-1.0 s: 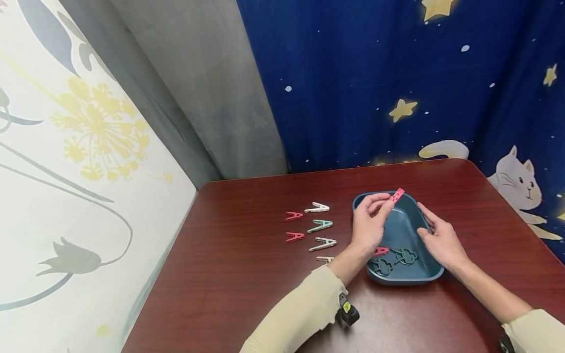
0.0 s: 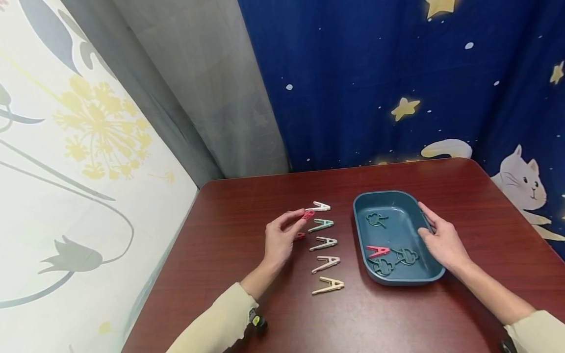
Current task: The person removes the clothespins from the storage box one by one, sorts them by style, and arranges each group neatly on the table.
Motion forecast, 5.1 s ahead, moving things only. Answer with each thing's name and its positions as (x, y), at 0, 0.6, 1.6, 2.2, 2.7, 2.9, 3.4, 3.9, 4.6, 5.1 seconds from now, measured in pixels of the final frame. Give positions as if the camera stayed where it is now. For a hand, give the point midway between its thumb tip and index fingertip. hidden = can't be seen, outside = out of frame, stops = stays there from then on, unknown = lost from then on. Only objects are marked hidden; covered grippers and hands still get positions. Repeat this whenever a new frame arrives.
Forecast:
red clothespin: (306, 216) (296, 232) (298, 253) stops
left hand: (301, 217) (287, 235) (289, 255) (289, 256) (290, 256) (294, 247) (322, 193) (368, 192) (390, 235) (381, 251)

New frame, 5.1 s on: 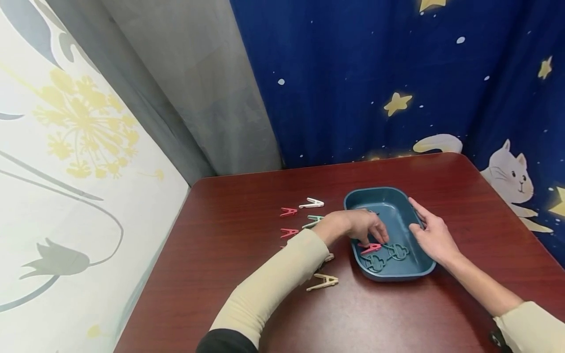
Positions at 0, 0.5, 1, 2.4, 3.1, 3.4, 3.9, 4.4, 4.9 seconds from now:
red clothespin: (372, 248) (374, 248) (382, 248) (358, 193) (321, 193) (303, 207) (286, 234) (289, 264) (290, 272)
left hand: (374, 247) (378, 249) (384, 244) (349, 191) (309, 189) (293, 202) (274, 229) (276, 260) (278, 267)

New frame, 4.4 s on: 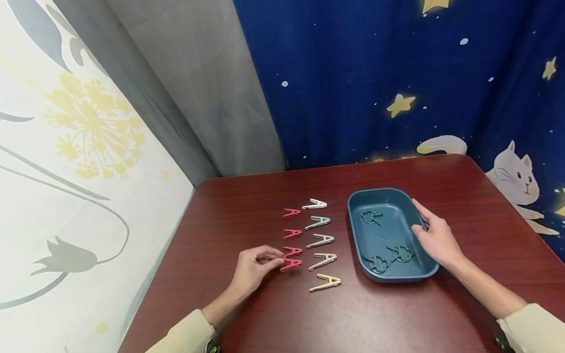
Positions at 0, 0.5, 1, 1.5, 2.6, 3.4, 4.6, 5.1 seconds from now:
dark green wire-frame clip: (370, 217) (370, 217) (370, 217) (370, 217) (370, 217) hidden (395, 226) (400, 222)
left hand: (279, 260) (280, 267) (280, 268) (282, 236) (360, 184) (372, 204) (400, 226) (399, 220)

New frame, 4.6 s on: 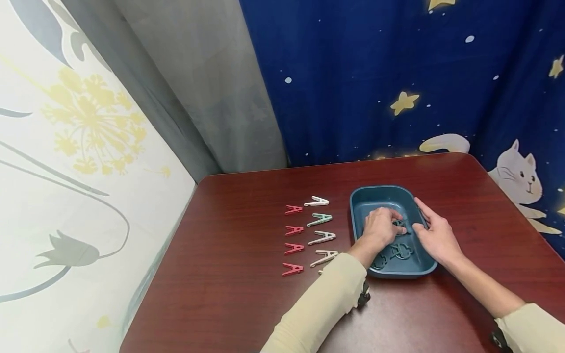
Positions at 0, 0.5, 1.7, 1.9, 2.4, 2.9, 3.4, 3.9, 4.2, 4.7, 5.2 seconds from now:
dark green wire-frame clip: (397, 224) (403, 220) (355, 187) (331, 186) (288, 195) (276, 212) (276, 218) stops
left hand: (402, 224) (401, 219) (348, 185) (324, 182) (278, 192) (267, 210) (266, 216) (266, 217) (261, 206) (285, 163) (365, 170)

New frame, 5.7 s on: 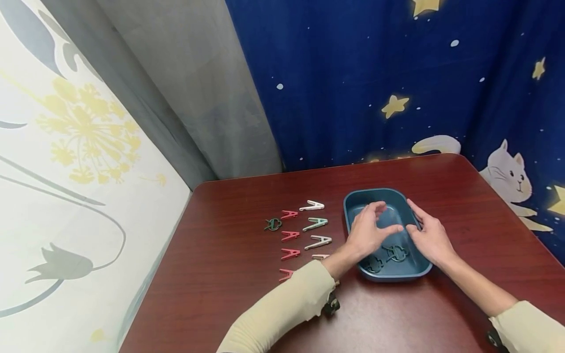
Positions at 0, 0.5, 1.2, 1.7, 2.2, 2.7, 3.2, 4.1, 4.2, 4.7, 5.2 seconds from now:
dark green wire-frame clip: (396, 253) (396, 253) (398, 253) (401, 252) (406, 250) (404, 242) (401, 230) (368, 205) (357, 204) (304, 204) (277, 225)
left hand: (390, 214) (396, 231) (396, 250) (397, 253) (402, 250) (402, 239) (398, 228) (363, 204) (351, 202) (296, 204) (267, 225)

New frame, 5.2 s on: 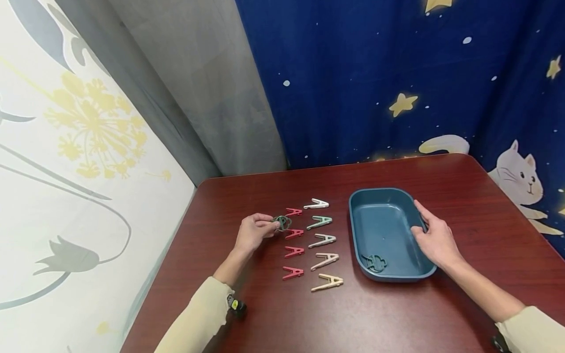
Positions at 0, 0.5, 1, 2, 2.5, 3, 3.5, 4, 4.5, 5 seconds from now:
dark green wire-frame clip: (282, 224) (274, 237) (275, 239) (277, 244) stops
left hand: (271, 222) (263, 236) (264, 237) (253, 213) (294, 183) (371, 221) (383, 251) (376, 263) (377, 264) (387, 262)

